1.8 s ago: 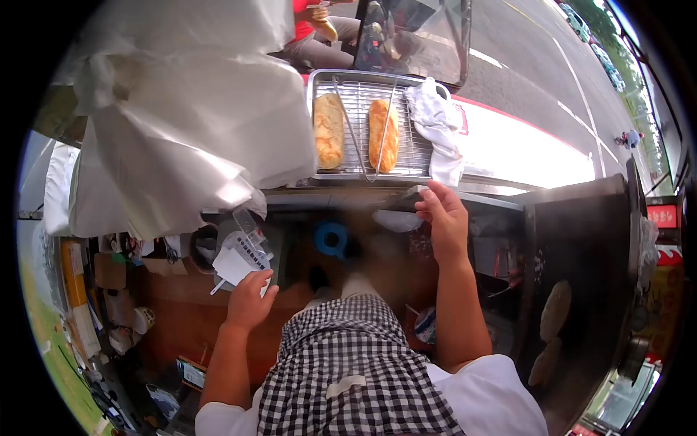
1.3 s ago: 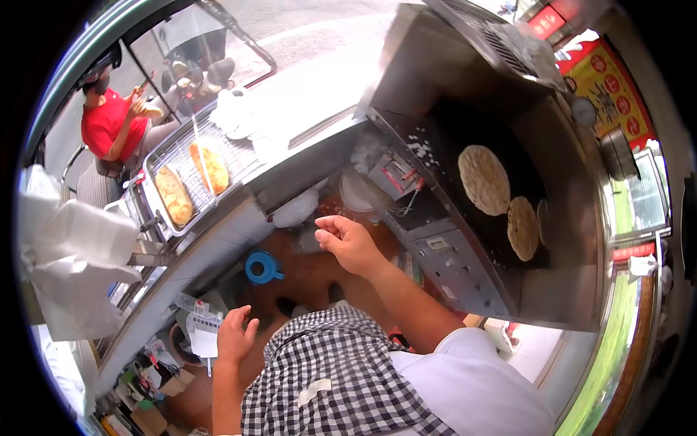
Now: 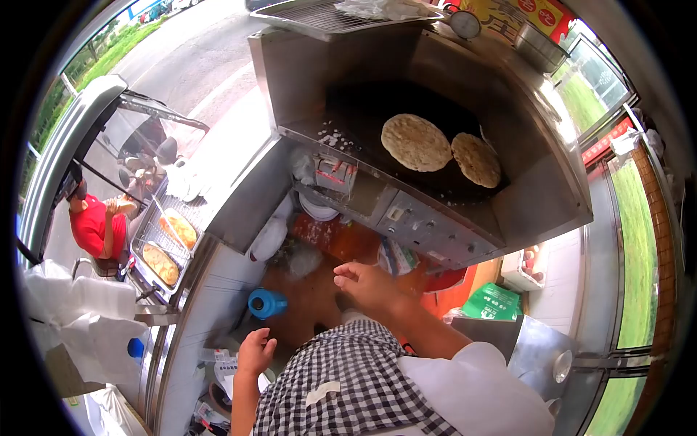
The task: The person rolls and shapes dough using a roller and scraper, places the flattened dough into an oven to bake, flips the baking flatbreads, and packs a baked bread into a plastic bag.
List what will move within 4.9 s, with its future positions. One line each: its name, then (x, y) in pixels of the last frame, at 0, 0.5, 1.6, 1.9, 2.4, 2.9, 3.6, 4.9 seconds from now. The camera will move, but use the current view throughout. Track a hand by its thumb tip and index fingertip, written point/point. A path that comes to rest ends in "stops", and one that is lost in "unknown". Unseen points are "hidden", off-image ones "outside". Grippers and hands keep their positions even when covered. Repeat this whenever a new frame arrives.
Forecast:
metal tongs: (171, 240) (171, 240) (171, 240) (171, 240) (171, 240) (172, 247) (185, 251) (185, 251)
left hand: (274, 342)/(266, 332) (271, 350)/(266, 341) (306, 383)/(305, 385) (267, 344)/(268, 343) (187, 260)/(197, 264) (190, 262)/(196, 263) (204, 281)/(222, 284) (281, 339)/(279, 346)
right hand: (336, 280)/(337, 271) (347, 299)/(347, 291) (386, 296)/(383, 291) (369, 298)/(367, 292) (351, 301)/(352, 296) (361, 311)/(362, 307) (354, 301)/(355, 296) (412, 333)/(410, 335)

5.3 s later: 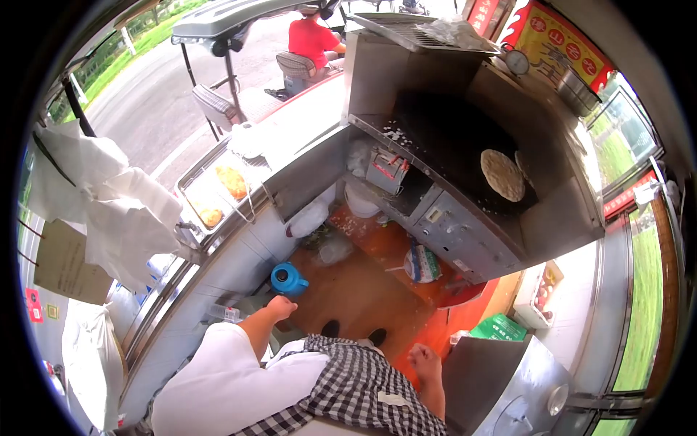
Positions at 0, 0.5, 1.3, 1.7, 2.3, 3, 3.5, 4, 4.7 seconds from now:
left hand: (296, 306)/(290, 311) (309, 316)/(304, 319) (337, 322)/(334, 326) (367, 321)/(365, 320) (450, 390)/(448, 384) outside outside outside (533, 433)/(541, 427)
right hand: (414, 348)/(412, 347) (425, 363)/(422, 361) (446, 400)/(443, 398) (438, 435)/(435, 433) outside outside outside outside outside

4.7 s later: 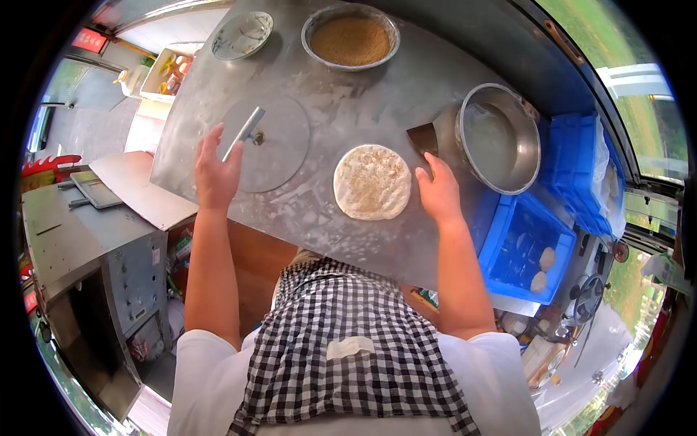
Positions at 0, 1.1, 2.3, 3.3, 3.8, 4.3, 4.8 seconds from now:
round metal dough press with handle: (259, 140) (379, 185) (375, 181) stops
scraper with wooden handle: (427, 150) (452, 168) stops
left hand: (235, 142)/(222, 126) (385, 188)/(382, 177) (378, 171)/(375, 138) (365, 178)/(371, 145) (375, 190)/(371, 149) stops
right hand: (419, 171)/(428, 154) (458, 198)/(475, 183) (391, 175)/(405, 147) (388, 176)/(403, 150) stops

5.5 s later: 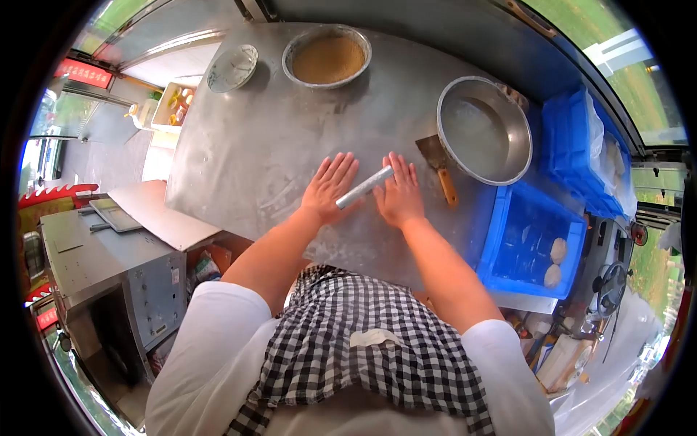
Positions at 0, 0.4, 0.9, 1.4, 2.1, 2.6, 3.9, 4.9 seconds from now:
round metal dough press with handle: (364, 187) (363, 191) (351, 178) (250, 158) stops
round raw flattened dough: hidden hidden hidden (364, 188) (364, 187) (363, 189) (354, 191) (277, 256)
left hand: (360, 199)/(354, 160) (346, 172)/(346, 160) (348, 180)/(344, 171) (243, 156)/(240, 148) (363, 254)/(378, 221) (369, 257)/(381, 224) (334, 194)/(336, 188) (269, 244)/(282, 224)
right hand: (376, 189)/(389, 162) (379, 185)/(390, 158) (423, 191)/(438, 171) (405, 196)/(418, 182) (395, 179)/(410, 163) (390, 178)/(400, 170) (357, 187)/(362, 186) (264, 313)/(269, 298)

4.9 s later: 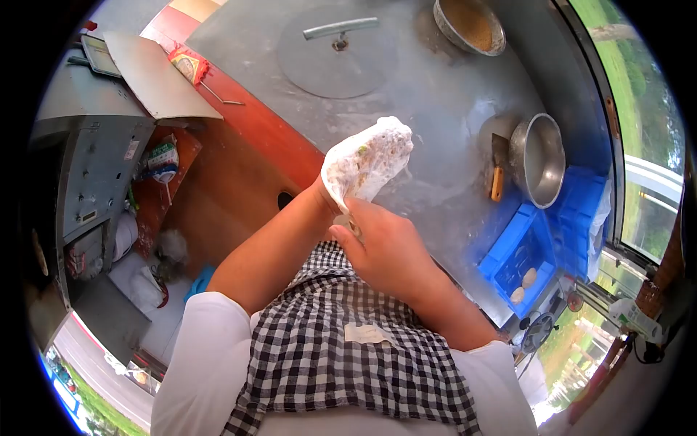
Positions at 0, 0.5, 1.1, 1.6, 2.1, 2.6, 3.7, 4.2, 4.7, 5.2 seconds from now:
round raw flattened dough: (365, 161) (175, 148) (62, 228) hidden (37, 190) (37, 184) (35, 178) (40, 169) (44, 167) hidden
left hand: (371, 141)/(395, 129) (163, 109)/(181, 88) (57, 219)/(53, 212) unknown
right hand: (337, 231)/(347, 211) (207, 278)/(188, 228) (105, 251)/(95, 240) (62, 221)/(61, 209) (57, 199)/(58, 187) (63, 196)/(64, 184) (66, 197)/(69, 186) (66, 201)/(68, 188) (65, 209)/(67, 197) (66, 212)/(68, 199)

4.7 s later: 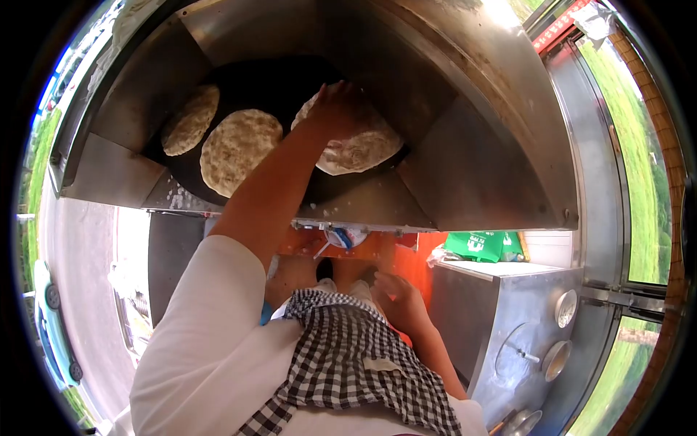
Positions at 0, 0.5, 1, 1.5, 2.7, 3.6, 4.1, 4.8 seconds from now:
round raw flattened dough: (347, 133) (345, 123) (339, 121) (333, 116) (330, 103) (324, 90) stops
partly baked round flatbread: (240, 152) (240, 152) (240, 152) (240, 152) (240, 152) (240, 152) (260, 134) (281, 139)
left hand: (366, 118)/(361, 93) (379, 153)/(377, 117) (378, 144)/(371, 115) (368, 178)/(370, 139) (349, 152)/(343, 112) (365, 145)/(368, 114) (300, 149)/(300, 116) (300, 146)/(278, 116)
right hand: (375, 290)/(380, 276) (369, 288)/(375, 273) (358, 290)/(364, 275) (354, 290)/(360, 276) (347, 291)/(354, 277) (338, 288)/(347, 274) (335, 291)/(343, 278) (345, 296)/(352, 278)

